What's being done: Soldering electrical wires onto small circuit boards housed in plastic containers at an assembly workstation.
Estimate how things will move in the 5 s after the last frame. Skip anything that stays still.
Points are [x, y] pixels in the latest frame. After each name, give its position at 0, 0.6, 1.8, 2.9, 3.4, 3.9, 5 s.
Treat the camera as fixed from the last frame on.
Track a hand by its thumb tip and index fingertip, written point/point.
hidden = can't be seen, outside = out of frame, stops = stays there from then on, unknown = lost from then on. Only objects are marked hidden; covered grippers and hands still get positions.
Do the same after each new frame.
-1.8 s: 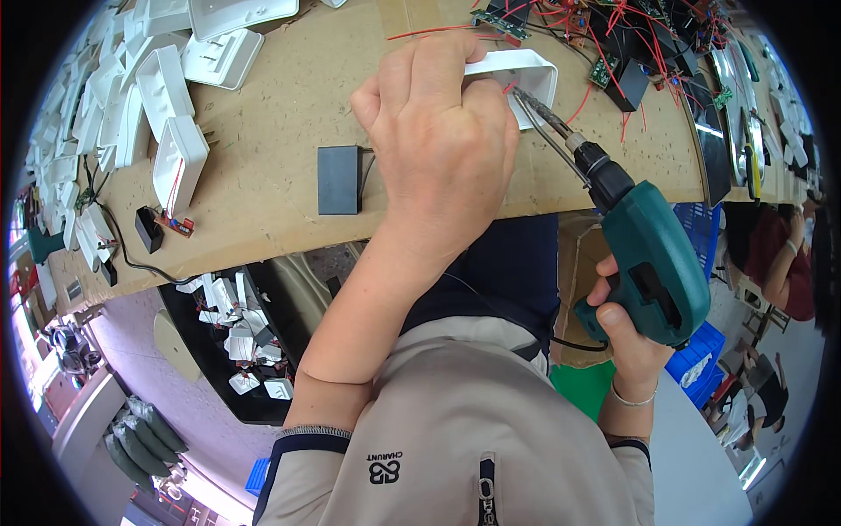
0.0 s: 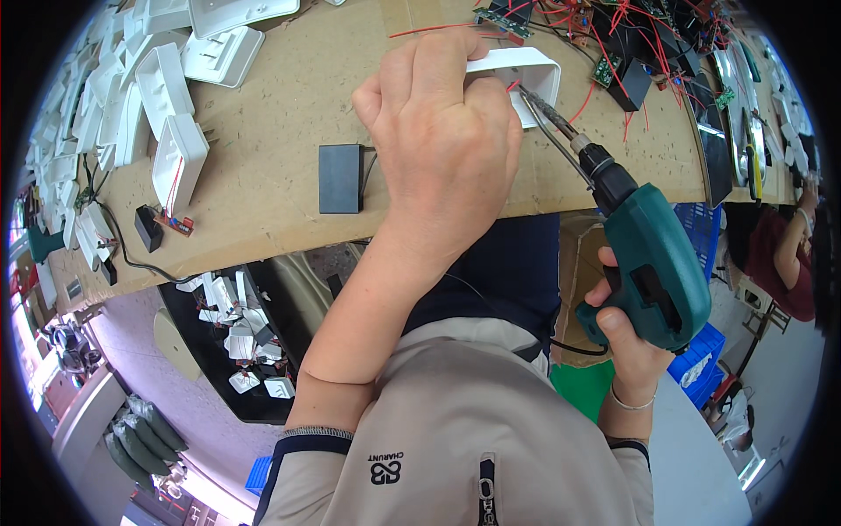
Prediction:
teal soldering gun: [652, 258] [650, 256] hidden [678, 305] hidden hidden [655, 300]
white plastic housing: [499, 85] [499, 86] [502, 87] [499, 87] [482, 85] [482, 85] [496, 82]
left hand: [492, 98]/[489, 89] [487, 98]/[488, 94] [495, 99]/[493, 89] [488, 105]/[488, 98] [489, 132]/[509, 110] [502, 128]/[517, 120] [496, 91]/[496, 87]

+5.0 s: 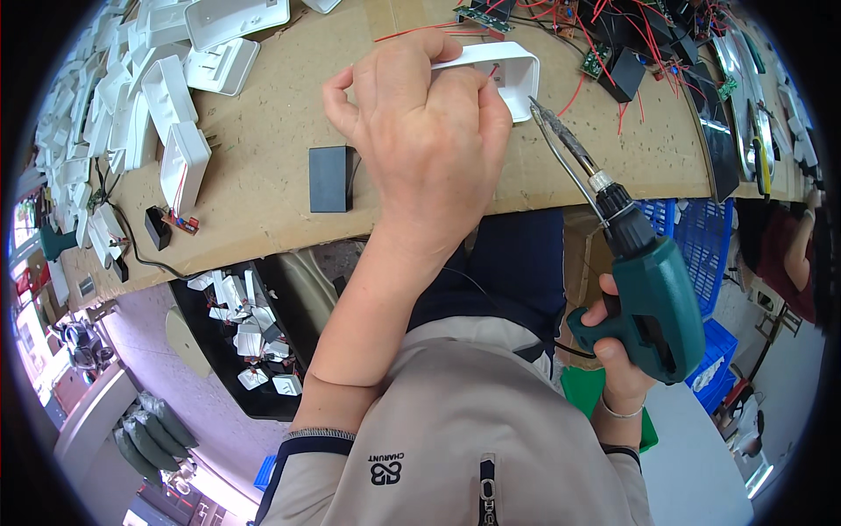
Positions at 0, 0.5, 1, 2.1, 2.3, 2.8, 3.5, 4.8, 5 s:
teal soldering gun: [653, 300] [653, 287] [653, 274] [657, 248] [655, 248] [667, 263] [667, 259] [654, 250] [653, 250]

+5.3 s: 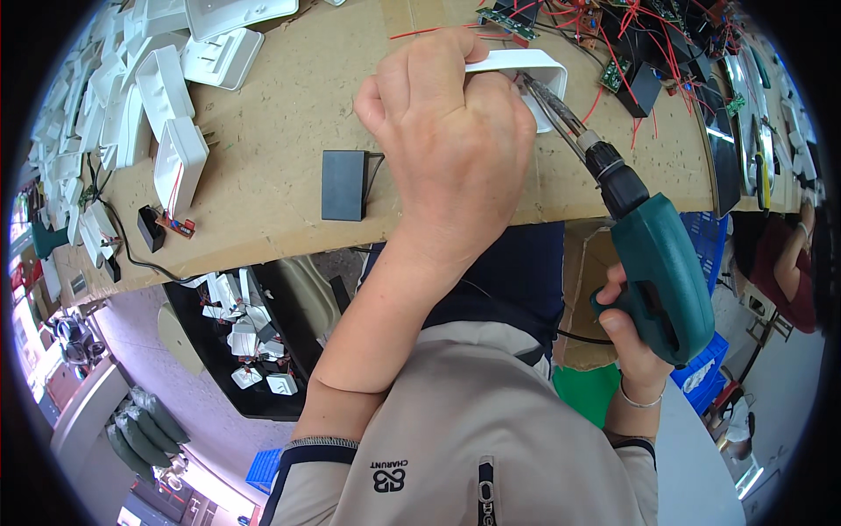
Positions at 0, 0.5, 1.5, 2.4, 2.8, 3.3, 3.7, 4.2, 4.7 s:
teal soldering gun: [658, 267] [656, 268] [656, 270] [657, 284] [694, 320] [691, 314] [695, 309] [707, 309] [701, 292]
white plastic housing: [505, 87] [504, 87] [502, 87] [503, 88] [500, 87] [493, 86] [497, 92] [347, 125] [240, 351]
black box with circuit board and red wires: [344, 185] [344, 185] [344, 185] [344, 185] [344, 185] [344, 185] [344, 185] [345, 257] hidden
left hand: [499, 93]/[497, 85] [500, 94]/[497, 84] [498, 94]/[493, 96] [499, 96]/[494, 98] [501, 93]/[498, 83] [499, 98]/[492, 86] [495, 118]/[488, 47] [353, 150]/[339, 84] [244, 366]/[224, 349]
right hand: [593, 313]/[628, 248] [592, 315]/[634, 245] [587, 318]/[629, 252] [590, 332]/[629, 265] [630, 358]/[666, 276] [632, 352]/[667, 275] [638, 346]/[673, 269] [657, 340]/[692, 273] [648, 328]/[688, 252]

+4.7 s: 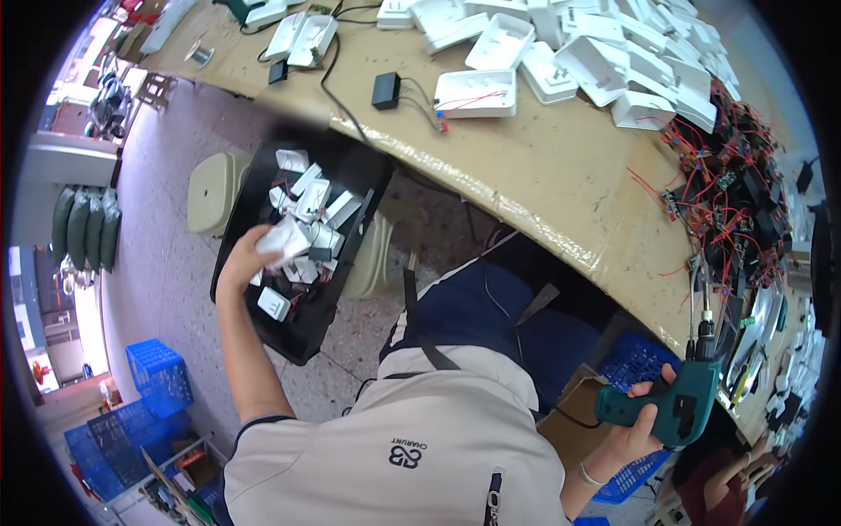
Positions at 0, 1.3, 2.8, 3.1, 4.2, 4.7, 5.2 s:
teal soldering gun: [687, 397] [680, 399] [678, 403] [683, 402] [694, 304] [683, 310] [681, 323]
white plastic housing: [499, 43] [637, 223] [643, 236] stops
black box with circuit board and red wires: hidden hidden [559, 61] [586, 109] [593, 107] [583, 165] [590, 191]
left hand: [278, 255]/[270, 228] [612, 202]/[643, 199] [589, 72]/[578, 69] [558, 181]/[572, 163] [605, 159]/[610, 141] [611, 244]/[629, 240] [610, 275]/[630, 273]
right hand: [651, 405]/[685, 376] [647, 403]/[678, 380] [648, 405]/[678, 384] [653, 406]/[682, 381] [681, 331]/[679, 280] [672, 327]/[681, 283] [668, 361]/[671, 292]

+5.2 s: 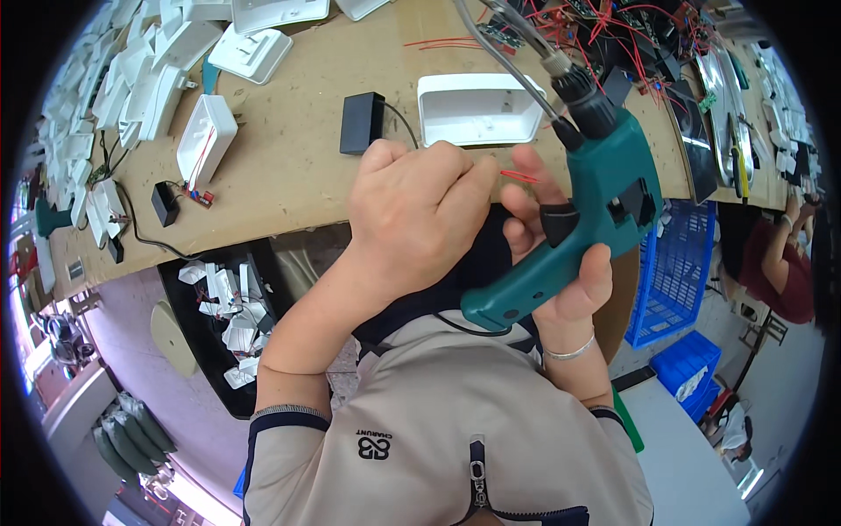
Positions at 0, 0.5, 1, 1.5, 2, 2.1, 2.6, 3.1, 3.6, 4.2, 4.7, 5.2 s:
teal soldering gun: [607, 184] [599, 168] [605, 160] [608, 149] [677, 228] [686, 264] [636, 294] [629, 281] [623, 274] stops
left hand: [468, 185]/[487, 169] [478, 195]/[493, 187] [495, 193]/[505, 174] [475, 164]/[492, 141] [482, 148]/[485, 140] [484, 140]/[485, 136] [473, 130]/[469, 126] [482, 120]/[483, 109] unknown
right hand: [615, 251]/[569, 147] [601, 230]/[530, 157] [613, 225]/[544, 148] [608, 183]/[570, 115] [640, 285]/[629, 197] [644, 320]/[642, 232] [589, 343]/[612, 270] [580, 334]/[605, 261] [569, 317]/[595, 262] [562, 313]/[598, 247] [560, 313]/[601, 249] [561, 312]/[605, 247]

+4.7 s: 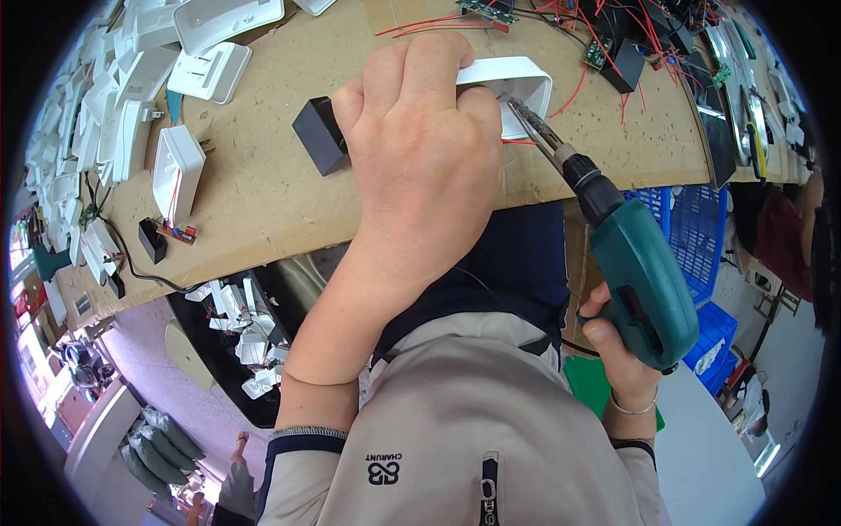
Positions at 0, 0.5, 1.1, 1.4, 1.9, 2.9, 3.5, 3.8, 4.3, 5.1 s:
teal soldering gun: [639, 274] [640, 272] [642, 275] [642, 276] [642, 277] [623, 309] [672, 316] [679, 311] [683, 306] [687, 305]
white plastic housing: [489, 97] [489, 97] [489, 97] [488, 97] [489, 98] [452, 103] [479, 97] [476, 97] stops
left hand: [470, 113]/[465, 117] [471, 116]/[464, 117] [473, 115]/[465, 116] [474, 114]/[464, 113] [472, 118]/[465, 115] [447, 111]/[445, 93] [465, 120]/[466, 106] [473, 135]/[470, 102] [462, 166]/[477, 134] [477, 133]/[492, 115]
right hand: [576, 324]/[619, 248] [577, 323]/[623, 247] [577, 329]/[629, 252] [575, 327]/[628, 251] [576, 330]/[628, 253] [574, 357]/[646, 279] [604, 371]/[635, 289] [619, 364]/[642, 279] [622, 356]/[644, 274] [626, 356]/[648, 268]

